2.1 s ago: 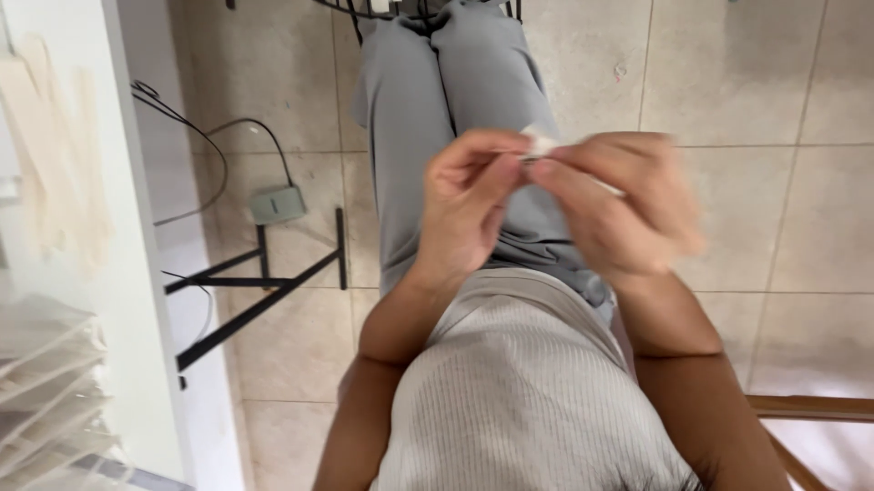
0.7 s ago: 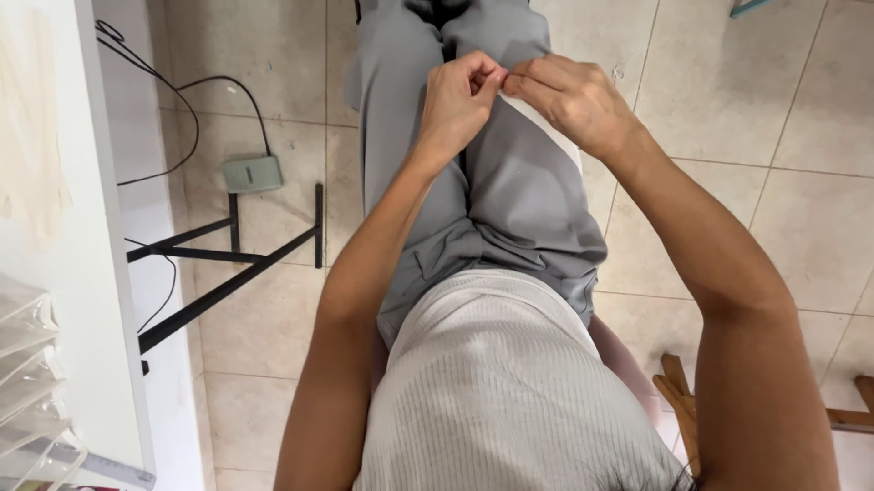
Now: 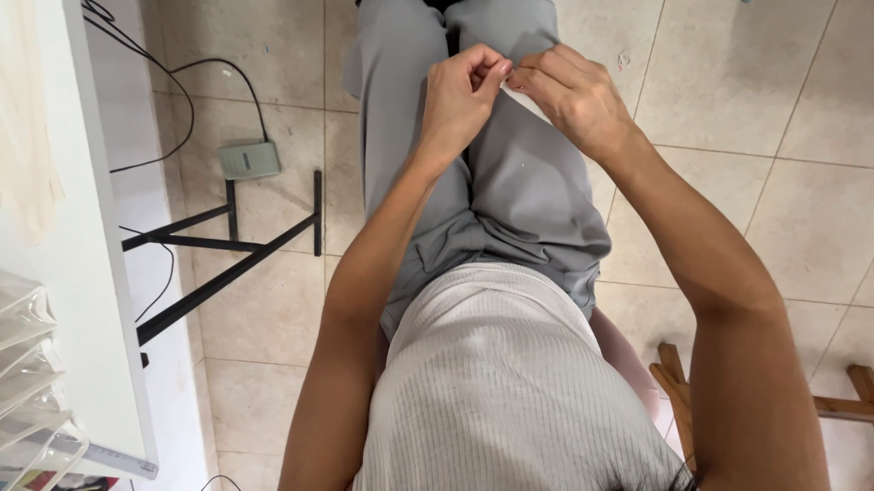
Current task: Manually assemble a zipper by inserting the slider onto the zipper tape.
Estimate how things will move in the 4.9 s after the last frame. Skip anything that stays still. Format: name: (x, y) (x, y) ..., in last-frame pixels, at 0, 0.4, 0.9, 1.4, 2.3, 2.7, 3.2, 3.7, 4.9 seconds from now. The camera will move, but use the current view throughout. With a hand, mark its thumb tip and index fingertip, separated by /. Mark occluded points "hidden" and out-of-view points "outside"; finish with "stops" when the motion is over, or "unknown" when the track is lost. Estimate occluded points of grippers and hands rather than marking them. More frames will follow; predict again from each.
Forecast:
white zipper tape: (527, 104) (521, 89) (516, 133) (497, 148) (483, 155) (482, 146) stops
metal zipper slider: hidden (500, 95) (503, 125) (496, 125) (494, 99) (492, 87) stops
left hand: (506, 61)/(501, 72) (504, 72)/(505, 82) (494, 116)/(500, 113) (486, 110)/(491, 111) (484, 49)/(493, 55) outside outside outside outside
right hand: (515, 86)/(517, 78) (510, 105)/(519, 93) (519, 127)/(514, 127) (505, 144)/(499, 143) outside outside outside outside (515, 22)/(520, 18)

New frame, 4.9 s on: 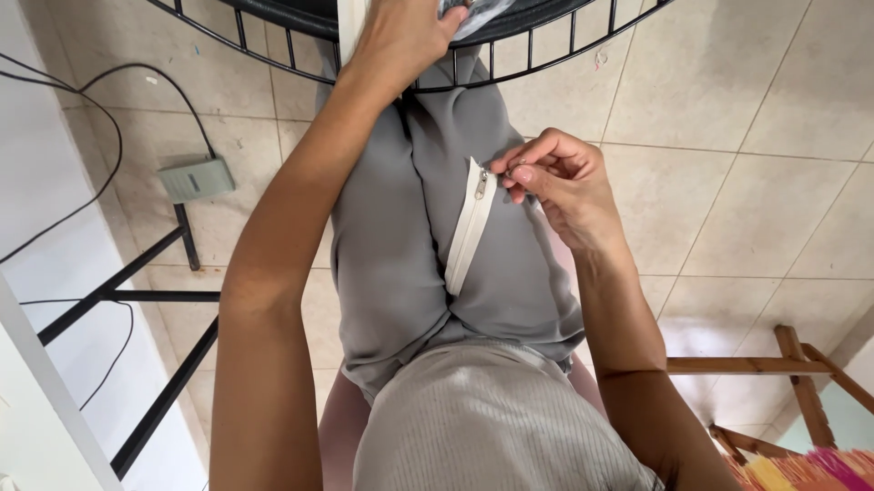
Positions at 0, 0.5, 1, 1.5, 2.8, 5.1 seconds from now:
metal zipper slider: (508, 173) (500, 190) (487, 183) (486, 192) hidden hidden
right hand: (518, 168)/(523, 165) (511, 190)/(516, 184) (488, 195)/(498, 188) (480, 204)/(494, 201) (483, 175)/(485, 161) unknown

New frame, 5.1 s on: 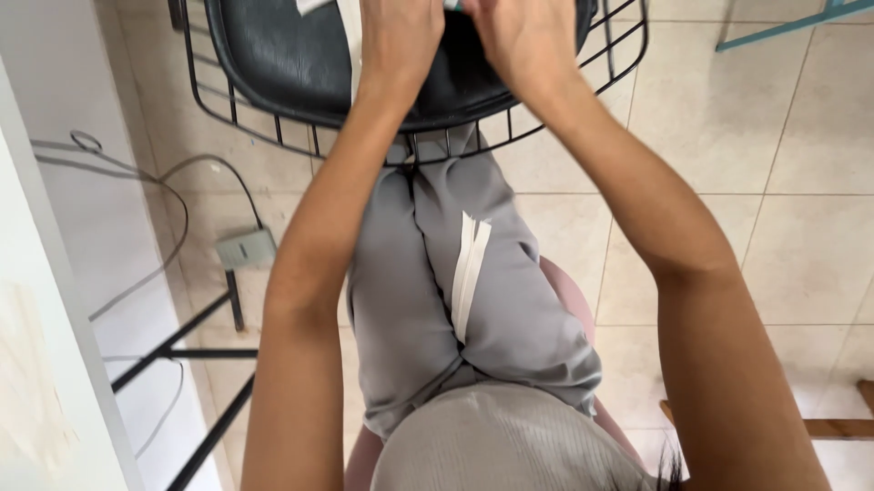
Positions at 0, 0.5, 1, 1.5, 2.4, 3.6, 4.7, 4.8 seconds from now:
white zipper tape: (467, 276) (467, 276) (467, 276) (467, 276) (467, 276) (464, 253) (486, 239) (489, 238)
small patterned pouch with gray lining: hidden outside (451, 2) (456, 21) (440, 87) hidden hidden hidden
metal zipper slider: hidden hidden hidden hidden (467, 194) (480, 223) (471, 239) (471, 241)

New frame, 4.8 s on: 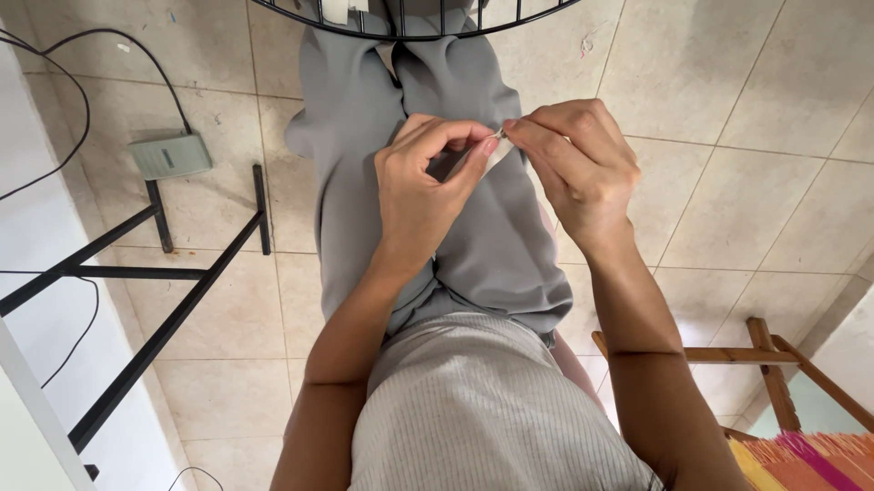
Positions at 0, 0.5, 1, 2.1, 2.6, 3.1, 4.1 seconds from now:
white zipper tape: (492, 161) (487, 164) (471, 189) (471, 194) (474, 192) (471, 194) (479, 185)
metal zipper slider: (500, 134) (498, 133) (495, 141) (496, 175) stops
left hand: (493, 142)/(485, 133) (493, 137)/(488, 129) (480, 154)/(480, 139) (486, 167)/(489, 163) (486, 168)/(489, 162) (484, 168)/(491, 162) (482, 175)/(491, 168)
right hand: (510, 132)/(513, 122) (508, 131)/(511, 119) (507, 153)/(514, 144) (504, 179)/(506, 172) (509, 183)/(512, 180) stops

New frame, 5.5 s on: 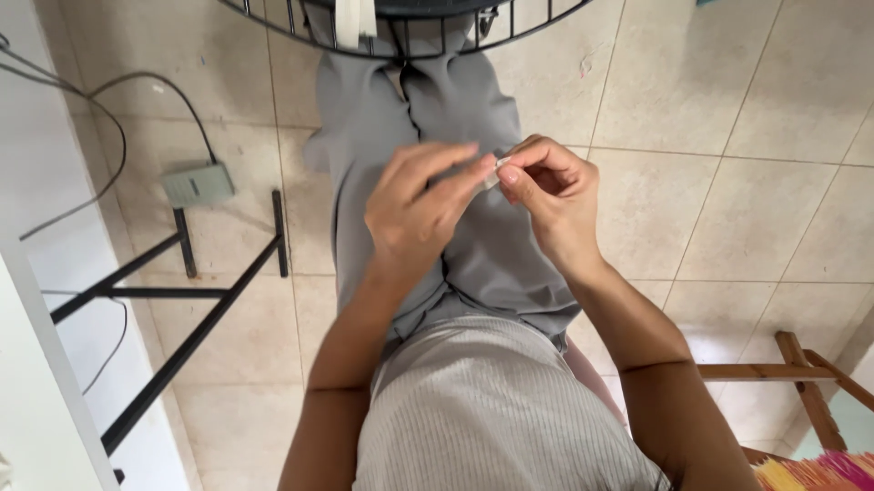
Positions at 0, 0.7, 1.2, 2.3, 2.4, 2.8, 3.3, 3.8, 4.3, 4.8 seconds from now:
white zipper tape: (492, 179) (495, 163) (496, 163) (496, 172) (483, 175) (459, 264) (474, 239) (462, 254) (489, 250) (484, 280)
metal zipper slider: hidden (505, 143) (509, 143) (502, 168) (489, 172) (488, 189) (487, 212) (486, 237) (490, 251) hidden
left hand: (484, 171)/(486, 157) (493, 151)/(496, 140) (492, 155)/(500, 143) (495, 179)/(487, 161) (475, 176)/(474, 162) (537, 321)/(521, 317) (478, 257)/(471, 244) (476, 235)/(474, 231) (476, 244)/(479, 247) (473, 266)/(472, 267)
right hand: (505, 170)/(505, 172) (509, 154)/(506, 145) (515, 151)/(512, 148) (511, 170)/(516, 155) (537, 178)/(550, 168) (530, 318)/(539, 302) (481, 254)/(478, 255) (485, 242)/(485, 255) (499, 251)/(483, 262) (493, 300)/(489, 300)

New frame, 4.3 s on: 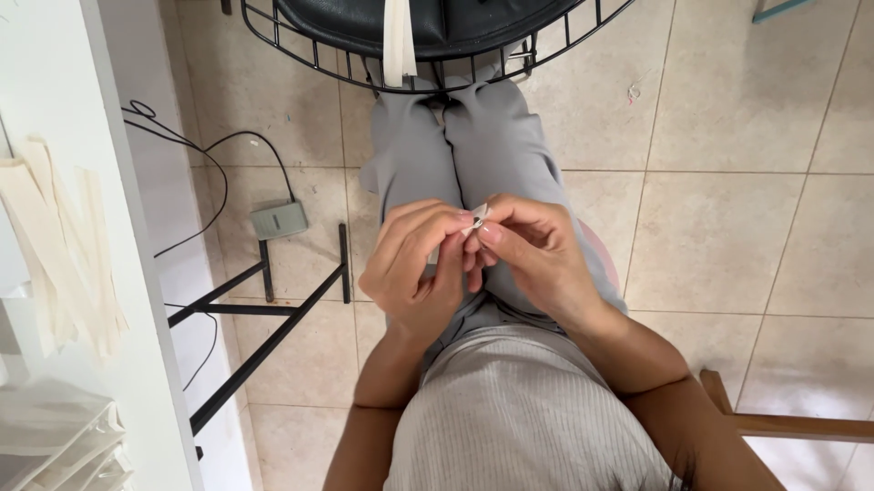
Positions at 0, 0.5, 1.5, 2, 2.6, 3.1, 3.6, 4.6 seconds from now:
white zipper tape: (475, 221) (478, 254) (499, 303) (520, 322) (474, 230) (466, 200) (463, 238) (468, 229)
metal zipper slider: (477, 222) hidden hidden hidden hidden (464, 205) (464, 206) (465, 223)
left hand: (463, 215)/(462, 214) (466, 240)/(465, 241) unknown
right hand: (487, 225)/(474, 235) (488, 274)/(486, 275) (479, 386)/(505, 398) (495, 396)/(513, 395) (483, 249)/(496, 262) (470, 214)/(466, 230) (469, 213)/(486, 197) (474, 224)/(479, 222)

